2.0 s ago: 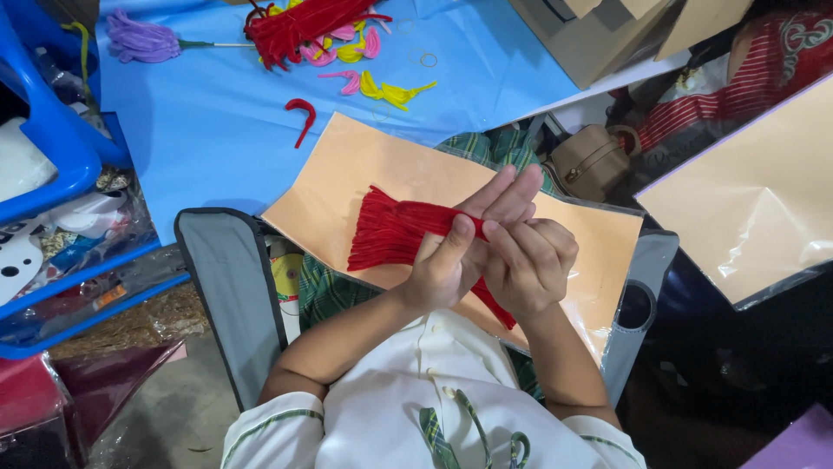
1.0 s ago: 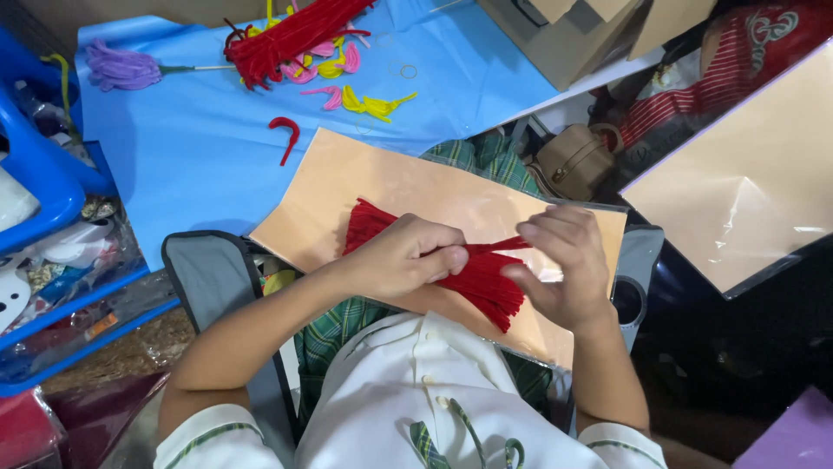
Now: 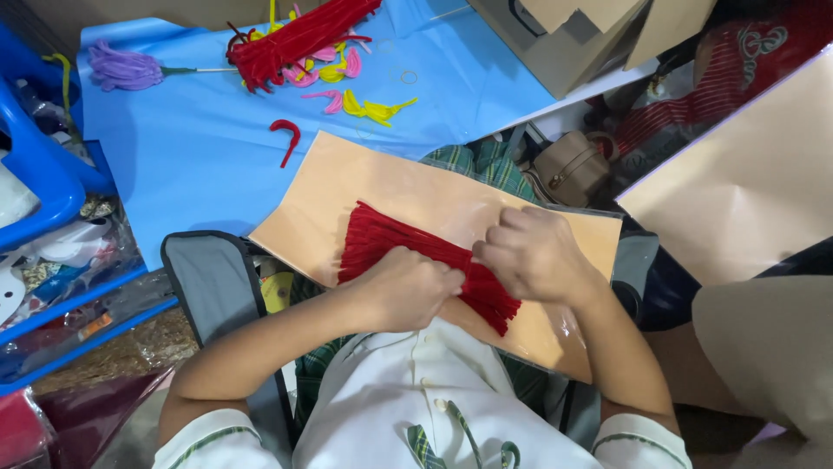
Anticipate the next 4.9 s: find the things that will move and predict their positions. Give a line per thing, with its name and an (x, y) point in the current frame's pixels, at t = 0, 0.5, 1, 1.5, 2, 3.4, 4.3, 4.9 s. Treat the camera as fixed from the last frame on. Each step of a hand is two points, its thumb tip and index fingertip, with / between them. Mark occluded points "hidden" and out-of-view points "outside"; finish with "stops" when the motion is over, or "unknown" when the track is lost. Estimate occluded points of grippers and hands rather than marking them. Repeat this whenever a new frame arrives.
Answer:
red pipe cleaner petal: (469, 264) (462, 250) (447, 246) (417, 311) (440, 329) (465, 260) (474, 291) (461, 279)
left hand: (445, 290)/(446, 290) (437, 260)/(439, 262) (441, 253)/(436, 268) (428, 318)/(427, 326) (425, 335)/(421, 339) (445, 265)/(450, 266) (454, 287)/(451, 287) (449, 285)/(450, 289)
right hand: (476, 248)/(489, 259) (470, 241)/(485, 253) (450, 265)/(455, 275) (434, 313)/(440, 314) (445, 323)/(445, 332) (471, 259)/(472, 263) (478, 290)/(480, 294) (467, 279)/(470, 272)

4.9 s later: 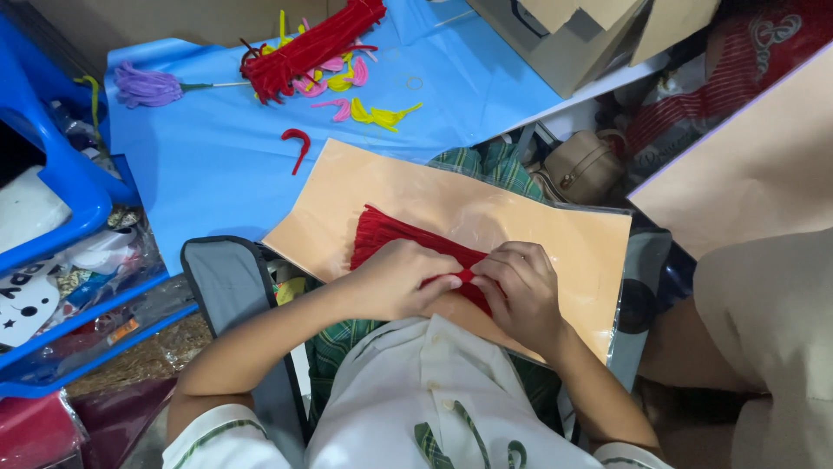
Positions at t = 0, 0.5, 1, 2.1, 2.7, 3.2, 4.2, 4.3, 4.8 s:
red pipe cleaner petal: (465, 275) (472, 240) (448, 242) (439, 204) (443, 224) (444, 232) (445, 216) (447, 218) (454, 214)
left hand: (453, 281)/(453, 285) (472, 244)/(459, 211) (460, 233)/(475, 218) (441, 198)/(452, 197) (448, 221)/(449, 228) (445, 229)/(447, 235) (455, 215)/(459, 218) (456, 218)/(458, 222) (454, 214)/(453, 229)
right hand: (471, 274)/(473, 268) (492, 255)/(485, 256) (438, 284)/(432, 284) (468, 206)/(466, 209) (448, 228)/(447, 216) (447, 235)/(447, 230) (462, 208)/(456, 208) (465, 210)/(457, 212) (489, 195)/(474, 211)

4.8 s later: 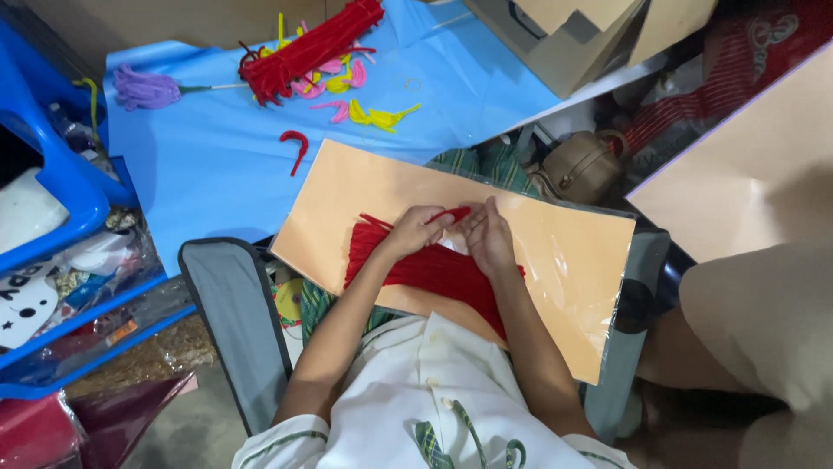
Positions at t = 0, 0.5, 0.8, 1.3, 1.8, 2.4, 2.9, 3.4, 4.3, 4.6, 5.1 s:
right hand: (487, 195)/(472, 211) (465, 210)/(461, 211) (469, 212)/(463, 216) (476, 203)/(475, 216) (471, 203)/(473, 217) (466, 205)/(463, 213) (444, 215)/(437, 199) (455, 213)/(449, 200) stops

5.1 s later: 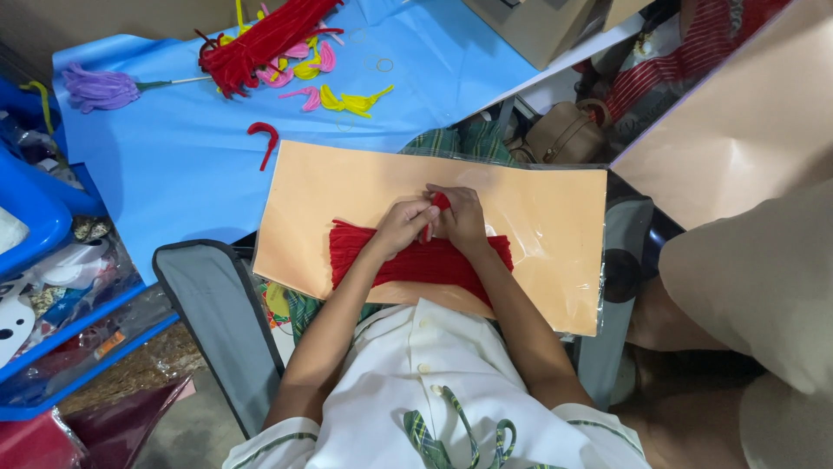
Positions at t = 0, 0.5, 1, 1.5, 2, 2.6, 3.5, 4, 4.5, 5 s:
red pipe cleaner petal: (440, 202) (445, 200) (439, 194) (429, 206) (429, 200) (431, 201) (432, 198) (440, 197) (433, 187) (427, 190)
left hand: (437, 204)/(438, 225) (440, 204)/(441, 222) (440, 208)/(442, 209) (431, 207)/(432, 226) (435, 201)/(439, 224) (438, 204)/(437, 228) (438, 207)/(436, 229) (438, 204)/(440, 223) (432, 201)/(432, 203) (426, 199)/(425, 196)

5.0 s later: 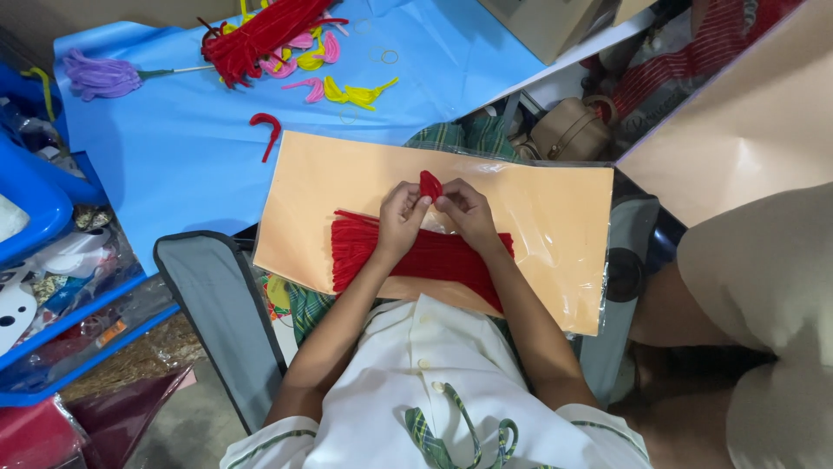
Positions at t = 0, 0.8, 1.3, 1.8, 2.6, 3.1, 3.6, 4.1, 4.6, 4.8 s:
left hand: (429, 195)/(427, 192) (427, 200)/(428, 199) (427, 206)/(429, 208) (431, 206)/(431, 205) (428, 208)/(428, 215) (424, 199)/(428, 195) (429, 199)/(429, 200) (432, 201)/(435, 200) stops

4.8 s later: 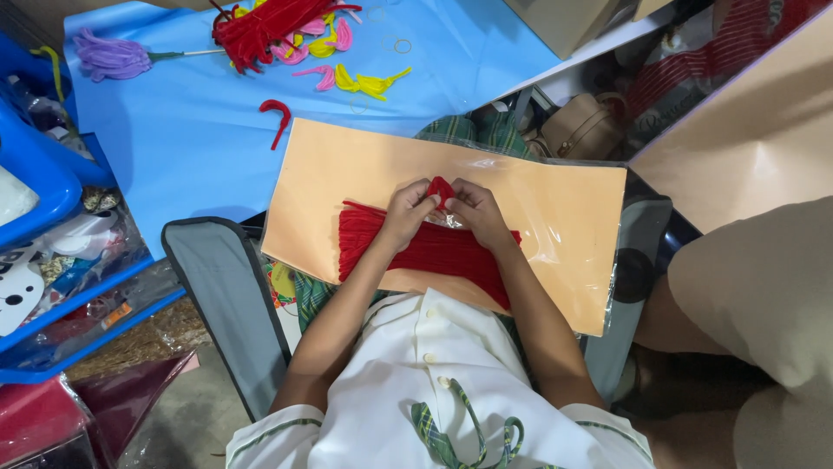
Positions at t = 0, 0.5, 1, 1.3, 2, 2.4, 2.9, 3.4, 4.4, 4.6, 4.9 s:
red pipe cleaner petal: (440, 190) (436, 191) (436, 180) (437, 181) (426, 191) (417, 196) (423, 212) (423, 214) (431, 220) (436, 196) (452, 192)
left hand: (441, 195)/(445, 198) (441, 198)/(441, 201) (439, 188)/(439, 188) (427, 175)/(444, 174) (423, 175)/(451, 180) (416, 181)/(423, 207) (437, 197)/(429, 211) (437, 197)/(430, 212) (433, 179)/(422, 221) (422, 177)/(422, 208) (437, 195)/(445, 201)
right hand: (440, 200)/(440, 200) (437, 203)/(441, 200) (445, 192)/(441, 177) (445, 191)/(436, 185) (434, 201)/(429, 193) (439, 200)/(434, 181) (428, 214)/(429, 210) (428, 213)/(436, 223) (441, 209)/(438, 208) (455, 188)/(447, 189) (467, 175)/(451, 176)

